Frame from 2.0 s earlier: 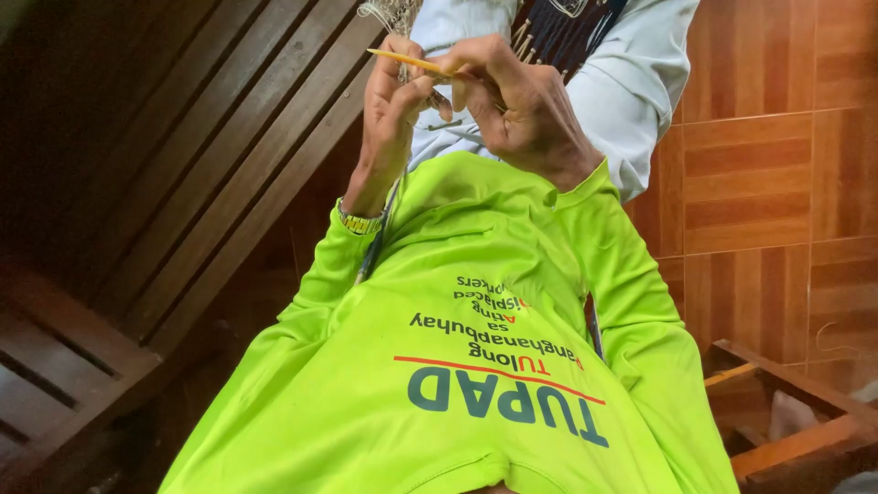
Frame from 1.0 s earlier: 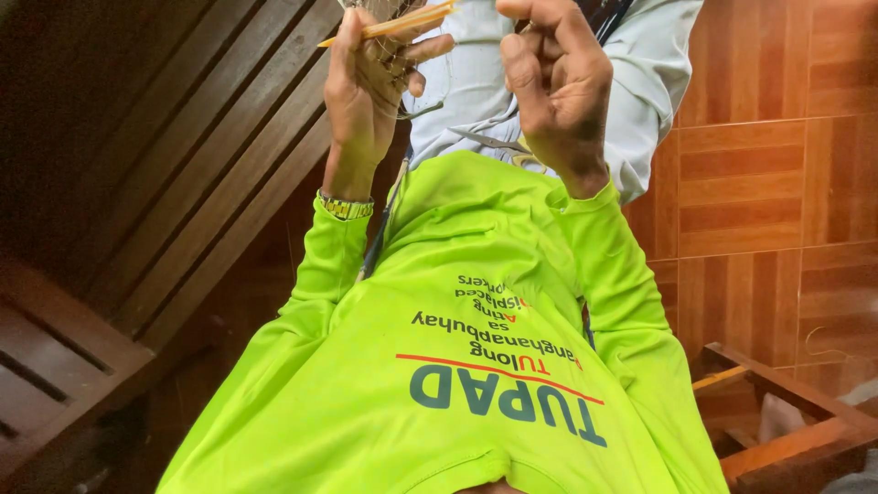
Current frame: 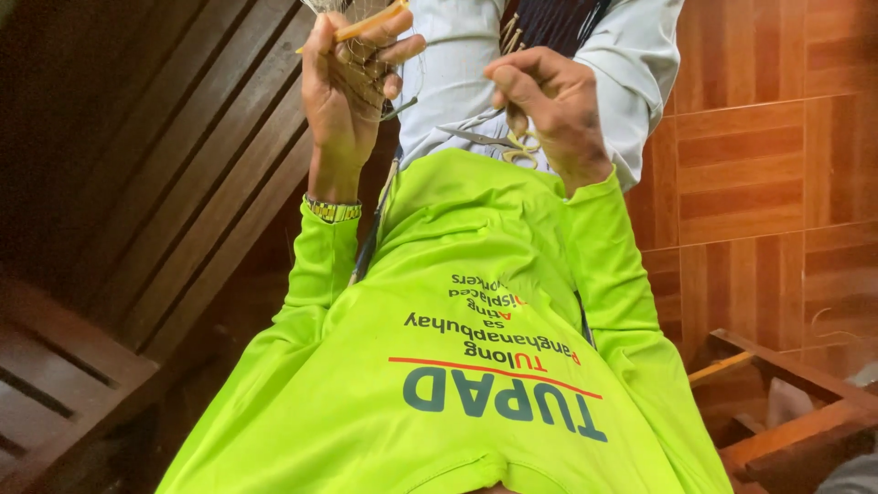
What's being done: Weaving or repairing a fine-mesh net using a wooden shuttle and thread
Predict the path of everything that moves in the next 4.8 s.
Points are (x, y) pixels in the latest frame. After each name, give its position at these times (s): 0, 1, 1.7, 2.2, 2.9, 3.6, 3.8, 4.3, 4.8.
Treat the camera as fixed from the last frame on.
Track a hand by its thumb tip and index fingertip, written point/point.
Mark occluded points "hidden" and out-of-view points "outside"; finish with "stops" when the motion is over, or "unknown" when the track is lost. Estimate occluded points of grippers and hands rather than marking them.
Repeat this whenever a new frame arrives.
wooden netting shuttle: (357, 27) (399, 71) (394, 110) (402, 114) (399, 117) (401, 120) stops
fine-mesh net: (359, 48) hidden hidden (385, 41) stops
left hand: (323, 19)/(360, 45) (366, 71)/(367, 9) (417, 57)/(439, 56) (457, 81)/(454, 95) (436, 81)/(439, 96) (437, 84)/(438, 101) (436, 83)/(437, 100) (434, 83)/(437, 100) (428, 76)/(431, 86)
right hand: (497, 72)/(489, 74) (569, 79)/(560, 83) (488, 100)/(481, 97) (470, 105)/(463, 113) (489, 114)/(488, 109) (498, 117)/(499, 116) (499, 116)/(497, 118) (502, 117)/(499, 117) (482, 138)/(482, 140)

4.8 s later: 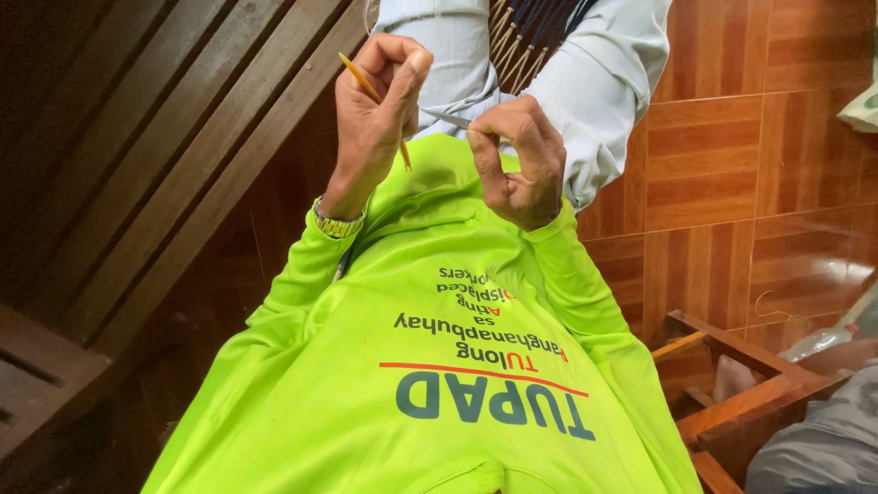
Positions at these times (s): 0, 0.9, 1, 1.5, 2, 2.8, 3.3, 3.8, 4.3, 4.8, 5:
wooden netting shuttle: (383, 107) (353, 133) (340, 130) (300, 118) (313, 123) (323, 113) (305, 132) (308, 131) (310, 103) (328, 117) (344, 131)
fine-mesh net: (372, 16) (359, 15) (357, 15) (349, 15) (354, 24) (362, 32) (362, 32) (361, 25) (348, 38) (368, 41) (379, 48)
left hand: (422, 58)/(423, 68) (413, 96)/(412, 87) (401, 92)/(405, 90) (338, 72)/(363, 82) (347, 77)/(371, 94) (383, 85)/(383, 99) (355, 84)/(362, 94) (367, 89)/(379, 87) (376, 89)/(379, 110) (397, 88)/(393, 96) (399, 89)/(393, 88)
right hand: (479, 129)/(479, 131) (421, 84)/(432, 92) (413, 77)/(420, 85) (405, 37)/(399, 52) (386, 54)/(369, 66) (392, 69)/(397, 83) (387, 66)/(387, 65) (367, 65)/(359, 63) (387, 89)/(366, 67) (408, 80)/(412, 85) (409, 79)/(412, 83)

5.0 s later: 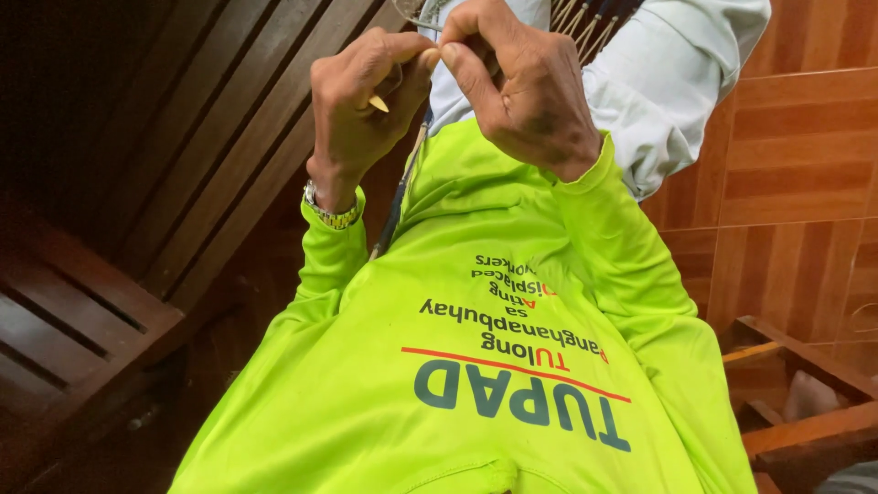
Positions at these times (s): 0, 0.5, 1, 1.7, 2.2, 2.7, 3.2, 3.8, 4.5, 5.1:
wooden netting shuttle: (377, 102) (346, 95) (353, 87) (367, 66) (369, 81) (350, 81) (363, 87) (376, 107) (394, 131) (426, 149)
left hand: (436, 56)/(430, 56) (407, 41)/(421, 43) (414, 43)/(430, 53) (443, 62)/(444, 74) (437, 59)/(444, 77) (398, 48)/(411, 67) (418, 65)/(426, 82) (418, 65)/(410, 32) (440, 96)/(449, 89) (465, 126)/(478, 114)
right hand: (446, 45)/(449, 49) (452, 22)/(445, 21) (421, 2)/(446, 44) (438, 57)/(434, 46) (468, 57)/(466, 58) (473, 54)/(456, 12) (438, 66)/(438, 59) (428, 46)/(434, 41) (464, 13)/(464, 19) (492, 4)/(490, 2)

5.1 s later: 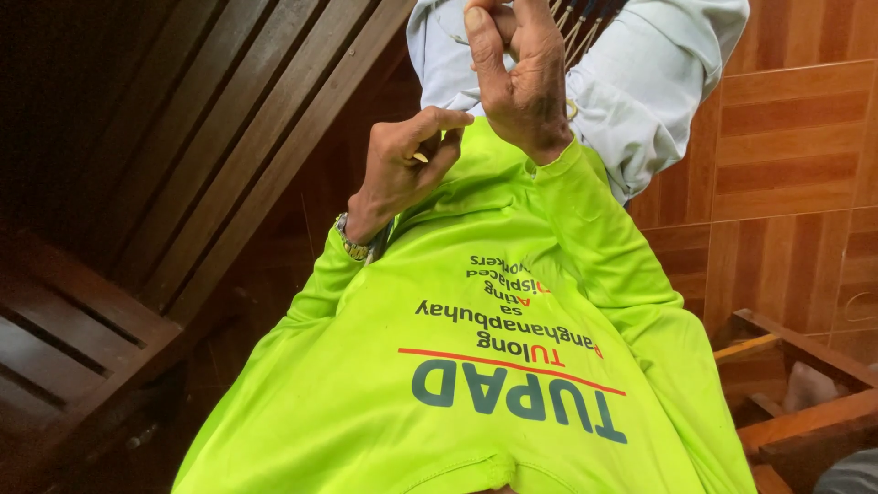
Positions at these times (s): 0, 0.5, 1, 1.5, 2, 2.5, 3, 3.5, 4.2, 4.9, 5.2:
wooden netting shuttle: (418, 156) (435, 153) (482, 135) (441, 191) (533, 254) (577, 207) (654, 177) (613, 179) (599, 130) (574, 68) (548, 105)
fine-mesh net: hidden hidden hidden (368, 68) outside outside outside outside (483, 1) (450, 64) (439, 64)
left hand: (455, 133)/(468, 121) (479, 126)/(465, 93) (476, 163)/(469, 46) (422, 60)/(467, 70) outside outside outside outside outside outside/(524, 8) (438, 1)/(525, 33)
right hand: (477, 15)/(475, 13) (457, 137)/(430, 129) (476, 142)/(461, 129) (475, 181)/(471, 177) (573, 233)/(574, 230) (613, 156)/(604, 159) (693, 120)/(688, 123) (629, 138)/(616, 145) (602, 70)/(601, 89) (548, 10)/(535, 12) (593, 28)/(528, 20)

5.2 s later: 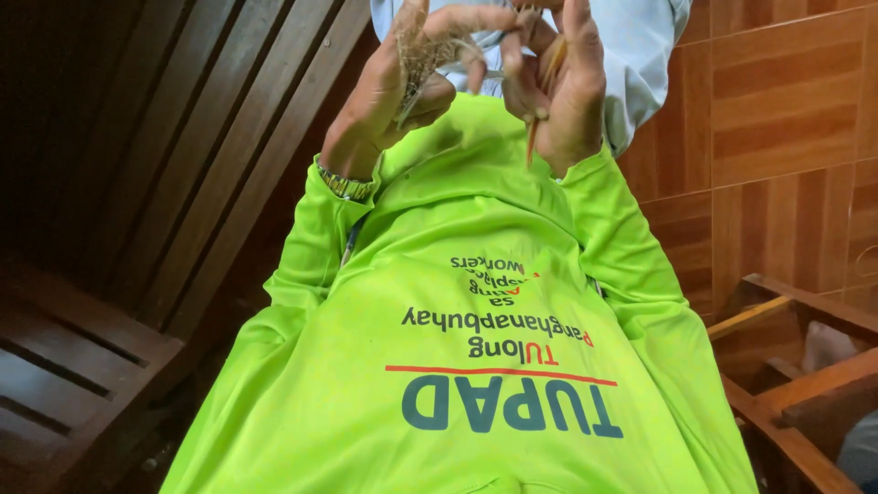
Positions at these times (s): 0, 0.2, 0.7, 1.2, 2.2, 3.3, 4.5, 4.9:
wooden netting shuttle: (542, 89) (565, 58) (635, 42) (641, 39) (516, 104) (518, 34) (495, 108) (462, 136)
fine-mesh net: (428, 58) (423, 75) outside (364, 4) outside outside (337, 18) outside
left hand: outside/(513, 18) (437, 8)/(505, 65) outside (331, 13)/outside (328, 23)/(347, 44) (326, 1)/(335, 14) (340, 34)/(329, 36) (356, 33)/(331, 36)
right hand: (582, 6)/(515, 4) outside outside/(602, 1) outside outside outside (441, 78)/(423, 80) (412, 118)/(397, 113)

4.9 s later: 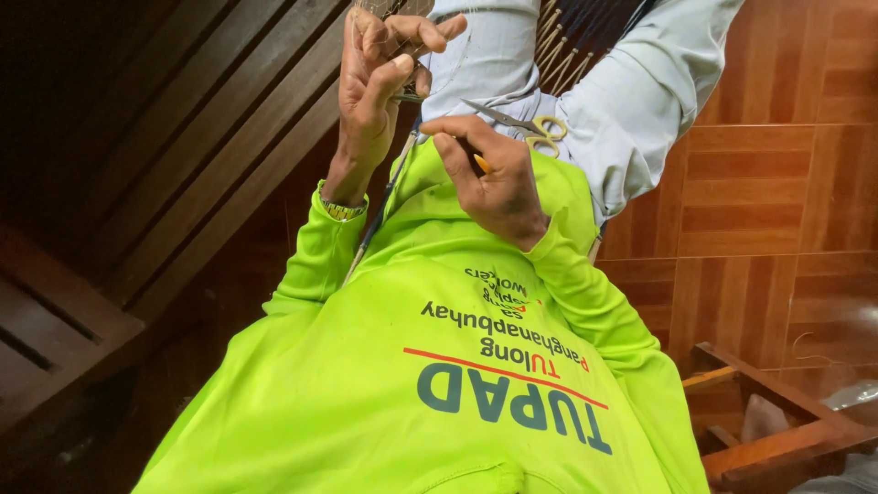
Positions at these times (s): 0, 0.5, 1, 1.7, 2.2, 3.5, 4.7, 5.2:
wooden netting shuttle: (481, 162) (461, 161) (518, 143) (478, 144) (444, 155) (480, 51) (487, 9) hidden
fine-mesh net: (384, 14) (384, 12) (368, 22) (375, 23) (369, 14) (361, 35) (384, 18) (372, 11)
left hand: (405, 55)/(381, 52) (424, 65)/(388, 62) (409, 60)/(374, 62) (411, 71)/(379, 68) (421, 46)/(378, 48) (414, 38)/(372, 64) (420, 47)/(399, 61) (400, 39)/(384, 59)
right hand: (440, 138)/(426, 130) (429, 136)/(415, 129) (464, 114)/(451, 98) (436, 122)/(415, 106) (423, 130)/(402, 97) (493, 54)/(474, 45) (472, 13)/outside unknown

